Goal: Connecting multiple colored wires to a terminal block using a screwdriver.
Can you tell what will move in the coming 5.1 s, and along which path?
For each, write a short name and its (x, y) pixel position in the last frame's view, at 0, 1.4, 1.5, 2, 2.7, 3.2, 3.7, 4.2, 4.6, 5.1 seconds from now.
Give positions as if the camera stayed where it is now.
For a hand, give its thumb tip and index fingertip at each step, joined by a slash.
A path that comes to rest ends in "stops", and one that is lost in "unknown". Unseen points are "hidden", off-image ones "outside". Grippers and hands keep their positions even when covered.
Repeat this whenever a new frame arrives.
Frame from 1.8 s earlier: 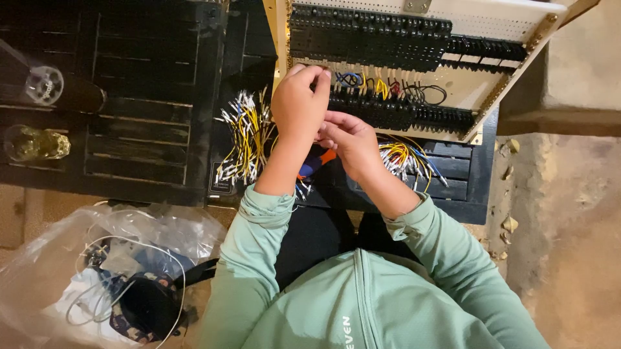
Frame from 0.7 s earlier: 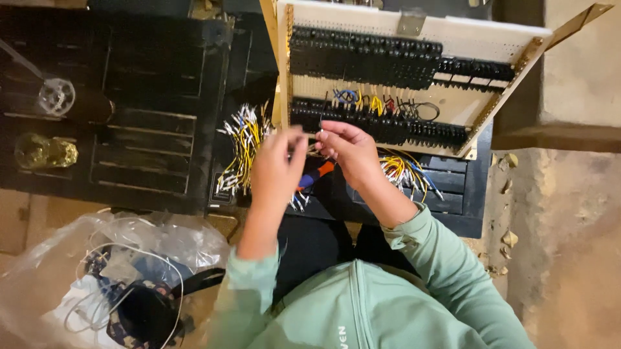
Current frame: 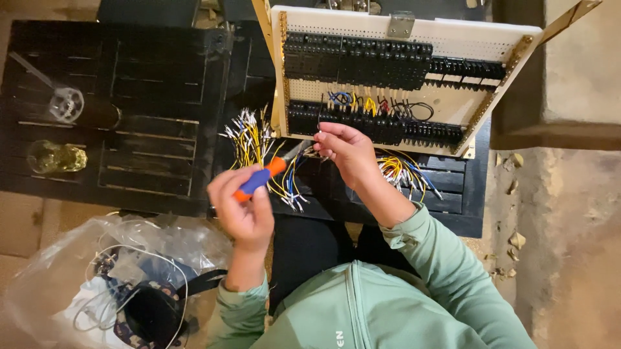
orange and blue screwdriver: (276, 167) hidden hidden (321, 102) (322, 100) (324, 106) (314, 114) (284, 154) (304, 161) (304, 161)
short black wire: (320, 110) hidden hidden hidden hidden hidden (324, 107) (329, 97) (330, 94) (325, 95)
left hand: (262, 186)/(248, 176) (331, 104)/(325, 74) (319, 125)/(332, 71) (325, 122)/(353, 78) (322, 110)/(327, 72) (319, 115)/(332, 87) (325, 145)/(313, 143) (260, 146)/(260, 145) (294, 128)/(302, 113) (315, 89)/(314, 87)
right hand: (318, 136)/(321, 126) (325, 134)/(321, 127) (323, 137)/(321, 128) (325, 135)/(321, 127) (324, 135)/(319, 125) (324, 136)/(321, 126) (331, 131)/(330, 121) (339, 99)/(335, 88) (327, 99)/(342, 92) (328, 103)/(339, 95)

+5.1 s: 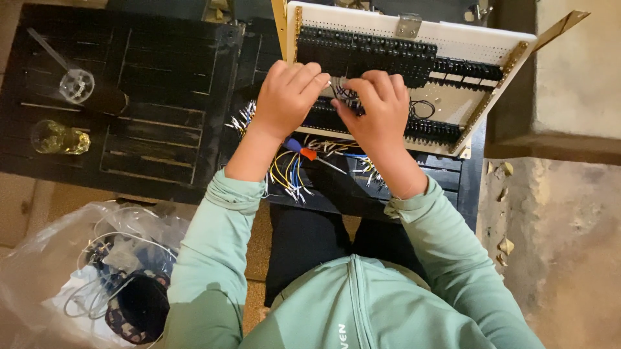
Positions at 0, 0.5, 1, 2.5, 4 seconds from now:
left hand: (325, 79)/(324, 76) (329, 91)/(329, 92) (328, 89)/(325, 94) (326, 90)/(324, 93) (310, 118)/(315, 105)
right hand: (336, 94)/(348, 86) (339, 79)/(347, 82) (341, 82)/(343, 78) stops

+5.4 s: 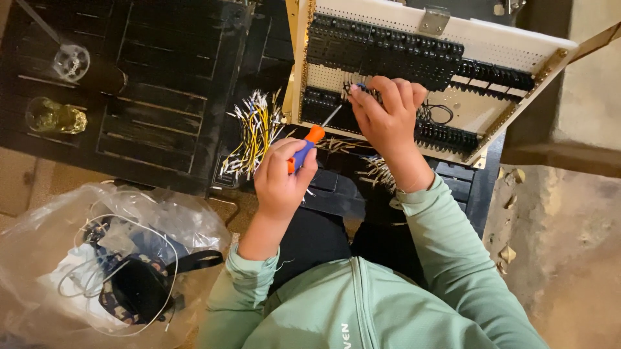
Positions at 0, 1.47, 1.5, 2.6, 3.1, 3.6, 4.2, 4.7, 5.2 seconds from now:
orange and blue screwdriver: (314, 135) (330, 130) (335, 121) (332, 137) (328, 137) (331, 136) (315, 108) (318, 98) (325, 97)
left hand: (313, 147)/(304, 143) (335, 152)/(338, 123) (334, 152)/(336, 118) (341, 162)/(354, 143) (333, 160)/(341, 145) (338, 160)/(339, 146) (316, 129)/(308, 120) (319, 116)/(314, 109) (335, 108)/(315, 80)

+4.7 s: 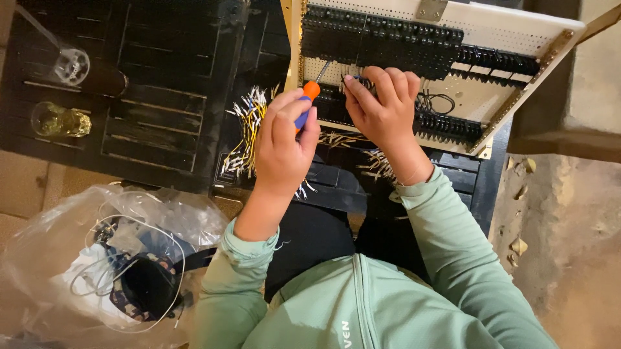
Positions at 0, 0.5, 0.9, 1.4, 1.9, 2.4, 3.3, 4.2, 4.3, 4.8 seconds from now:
orange and blue screwdriver: (310, 91) (316, 88) (316, 85) (307, 88) (314, 84) (310, 82) (302, 82) (298, 105) (300, 123) (307, 127)
left hand: (314, 110)/(308, 103) (328, 101)/(306, 72) (332, 102)/(300, 57) (302, 103)/(303, 100) (314, 98)/(314, 75) (317, 92)/(298, 67) (302, 94)/(296, 87) (292, 114)/(286, 114) (294, 134)/(291, 135) (312, 139)/(305, 137)

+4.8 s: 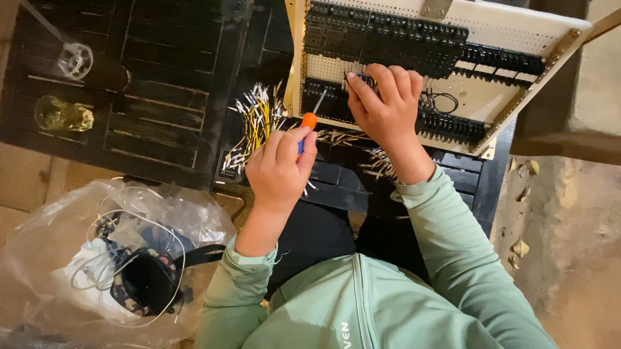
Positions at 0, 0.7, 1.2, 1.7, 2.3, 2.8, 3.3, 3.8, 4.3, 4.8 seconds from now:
orange and blue screwdriver: (309, 121) (311, 122) (307, 126) (321, 123) (319, 131) (358, 205) (352, 196) (346, 188) stops
blue wire with white ends: hidden hidden hidden hidden hidden (307, 156) (299, 146) (290, 136) (320, 118) (328, 109)
left hand: (313, 133)/(306, 132) (308, 137)/(300, 116) (304, 140)/(301, 131) (325, 144)/(314, 121) (309, 137)/(304, 127) (341, 217)/(347, 204) (340, 198)/(337, 196) (303, 179)/(289, 169) (314, 96)/(318, 82) (334, 70)/(330, 67)
right hand: (349, 79)/(352, 78) (349, 80)/(353, 77) (349, 80)/(352, 80) (350, 79)/(353, 79) (351, 81)/(354, 80) (334, 129)/(334, 122) (298, 164)/(300, 162) (303, 136)/(305, 132) (319, 126)/(320, 119) (325, 146)/(325, 135)

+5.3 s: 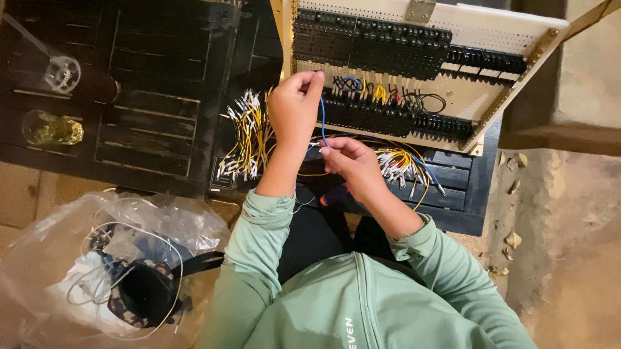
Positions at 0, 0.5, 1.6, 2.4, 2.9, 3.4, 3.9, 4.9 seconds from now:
blue wire with white ends: (323, 113) (325, 114) (306, 135) (318, 140) (316, 140) (323, 136) (310, 130) (312, 130)
left hand: (320, 75)/(321, 76) (323, 77)/(320, 76) (290, 91)/(290, 92) (304, 99)/(305, 96) (305, 99)/(311, 93) (322, 91)/(326, 86) (318, 78)/(325, 82) (318, 73)/(314, 93)
right hand: (324, 151)/(325, 141) (324, 159)/(329, 155) (333, 184)/(335, 167) (315, 183)/(311, 183) (319, 186)/(310, 181) (319, 178)/(318, 163) (312, 160)/(313, 153) (316, 155)/(315, 152)

